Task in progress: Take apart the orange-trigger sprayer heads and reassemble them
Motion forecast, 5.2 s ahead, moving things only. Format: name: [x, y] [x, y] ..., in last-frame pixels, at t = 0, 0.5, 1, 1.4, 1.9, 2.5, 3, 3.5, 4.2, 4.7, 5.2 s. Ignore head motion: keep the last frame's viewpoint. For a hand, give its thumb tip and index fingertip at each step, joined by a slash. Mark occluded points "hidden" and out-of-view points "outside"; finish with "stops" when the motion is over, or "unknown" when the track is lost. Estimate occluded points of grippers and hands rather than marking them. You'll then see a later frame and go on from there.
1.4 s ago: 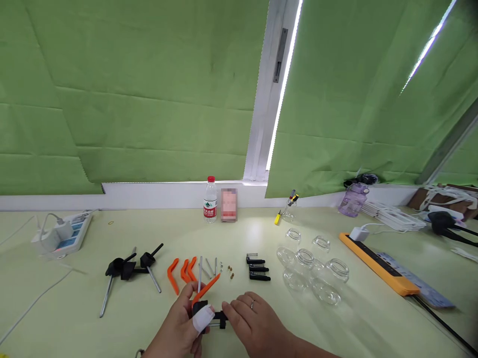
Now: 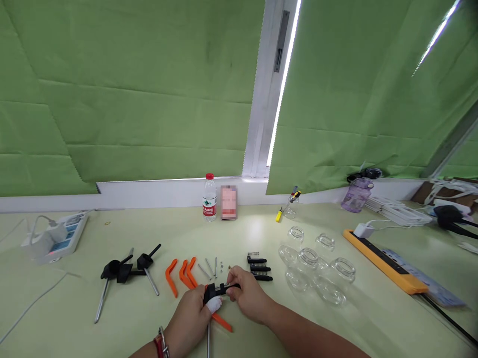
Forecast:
black sprayer head with metal tube: [210, 292] [211, 290] [210, 289] [209, 289] [208, 288] [208, 287] [207, 288] [211, 295] [216, 307] stops
orange trigger lever: [221, 321] [222, 317] [221, 317] [219, 317] [218, 315] [218, 315] [218, 316] [217, 326] [216, 342] stops
black plastic plunger: [229, 287] [230, 285] [231, 284] [231, 284] [230, 283] [230, 283] [230, 283] [244, 279] [252, 276] [246, 283] [240, 293]
right hand: [231, 292]/[227, 284] [231, 290]/[229, 283] [231, 289]/[228, 283] [230, 289]/[227, 282] [230, 289]/[227, 282] [230, 288]/[226, 281] [230, 288]/[227, 279] [244, 284]/[240, 283] [253, 280]/[249, 279] [244, 288]/[241, 285] [239, 302]/[237, 300]

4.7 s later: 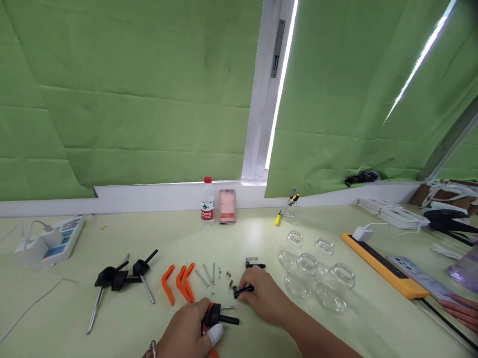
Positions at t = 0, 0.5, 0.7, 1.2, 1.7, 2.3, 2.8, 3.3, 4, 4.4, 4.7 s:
black sprayer head with metal tube: [213, 314] [213, 315] [212, 314] [213, 313] [213, 314] [212, 315] [213, 335] stops
orange trigger lever: [213, 353] [212, 353] [212, 352] [212, 350] [212, 351] [211, 351] [211, 324] stops
black plastic plunger: [243, 290] [238, 300] [246, 307] [261, 294] [263, 293] [263, 288] [263, 283] stops
left hand: [218, 324]/[212, 325] [217, 325]/[211, 326] [217, 324]/[212, 327] [217, 322]/[211, 325] [217, 323]/[211, 325] [216, 326]/[210, 327] outside/[205, 347] unknown
right hand: [242, 295]/[239, 292] [237, 309]/[234, 308] [245, 317]/[243, 313] [262, 300]/[256, 300] [263, 295]/[256, 282] unknown

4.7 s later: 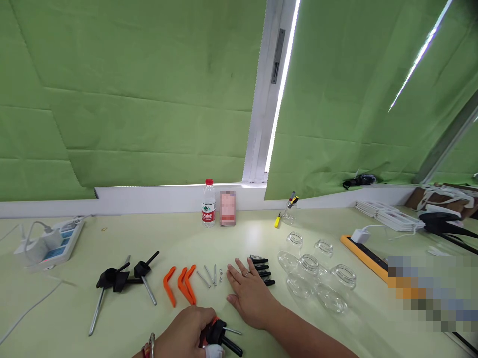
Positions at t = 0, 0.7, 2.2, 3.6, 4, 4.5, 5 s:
black sprayer head with metal tube: [215, 332] [217, 317] [227, 253] [92, 274] stops
orange trigger lever: [213, 322] [206, 322] [161, 262] [162, 284] stops
left hand: [216, 351]/[210, 343] [221, 329]/[222, 329] [164, 264]/[166, 261] [100, 268]/[88, 275] [133, 264]/[123, 255] unknown
right hand: [227, 298]/[224, 273] [225, 325]/[235, 332] [231, 256]/[230, 249] [203, 311]/[198, 306] [228, 307]/[223, 280] [260, 325]/[250, 307] [252, 338]/[242, 316]

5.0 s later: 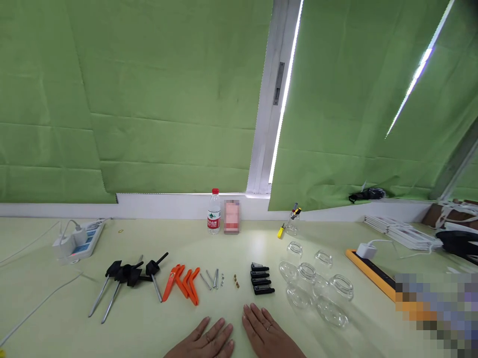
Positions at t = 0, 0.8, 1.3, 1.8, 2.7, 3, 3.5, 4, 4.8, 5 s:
black sprayer head with metal tube: [152, 267] [155, 266] [155, 266] [186, 267] [211, 330] [208, 318] [209, 318] [210, 317] [209, 332] [207, 320]
small brass nozzle tip: [238, 285] hidden hidden hidden hidden [250, 296] [248, 301] hidden hidden hidden
left hand: outside/[239, 343] [162, 262]/[161, 250] [160, 265]/[165, 265] [192, 265]/[193, 267] [220, 348]/[228, 324] [216, 325]/[221, 318] [208, 325]/[220, 324] [211, 324]/[227, 318] [207, 348]/[229, 326] [197, 337]/[222, 307]
right hand: [250, 341]/[241, 317] [242, 285]/[243, 290] [240, 284]/[240, 290] [242, 281]/[240, 288] [244, 295]/[246, 303] [252, 292]/[253, 299] [248, 300]/[249, 298] [248, 298]/[249, 300] stops

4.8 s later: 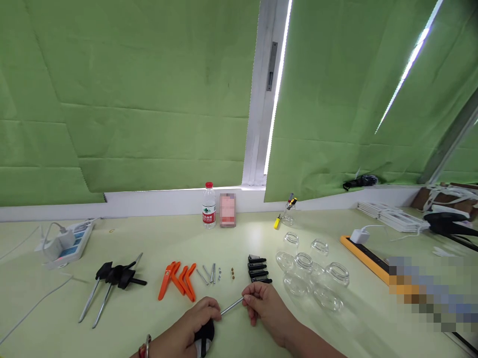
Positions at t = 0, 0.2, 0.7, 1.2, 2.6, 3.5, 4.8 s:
black sprayer head with metal tube: [206, 330] [204, 318] [206, 308] [205, 313] stops
left hand: [205, 347]/[226, 323] [195, 336]/[218, 303] [201, 351]/[223, 320] [212, 320]/[220, 311] stops

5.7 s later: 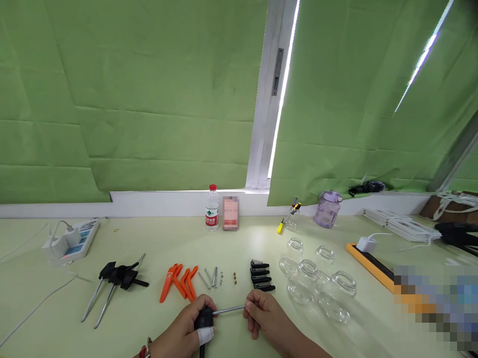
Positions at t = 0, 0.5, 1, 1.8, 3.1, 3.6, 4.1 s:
black sprayer head with metal tube: [205, 318] [182, 235] [180, 245] stops
black sprayer head with metal tube: [128, 279] hidden hidden hidden [143, 276] [169, 332] [198, 351]
left hand: [213, 332]/[216, 318] [187, 238]/[189, 233] [183, 245]/[181, 238] [139, 273]/[139, 269] [147, 259]/[148, 264] [198, 300]/[186, 323] [224, 335]/[221, 337]
right hand: [244, 298]/[248, 313] [248, 294]/[245, 308] [247, 294]/[245, 310] [246, 297]/[246, 315] [244, 300]/[246, 316] [240, 303]/[241, 305] [237, 282]/[237, 281]

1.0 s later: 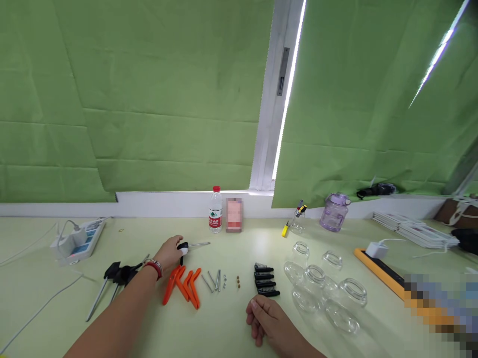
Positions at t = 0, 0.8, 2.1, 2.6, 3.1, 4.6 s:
black sprayer head with metal tube: hidden hidden [146, 277] [171, 340] outside [209, 325]
small brass nozzle tip: [238, 285] [238, 285] [238, 285] [238, 285] [238, 284] [251, 309]
left hand: [186, 246]/[184, 239] [142, 274]/[143, 270] [151, 260]/[152, 265] [201, 304]/[189, 328] [227, 342]/[224, 343] [215, 331]/[219, 326]
right hand: [251, 299]/[249, 316] [250, 302]/[250, 321] [248, 305]/[250, 322] [244, 308]/[245, 311] [240, 286]/[241, 284] [252, 307]/[254, 305]

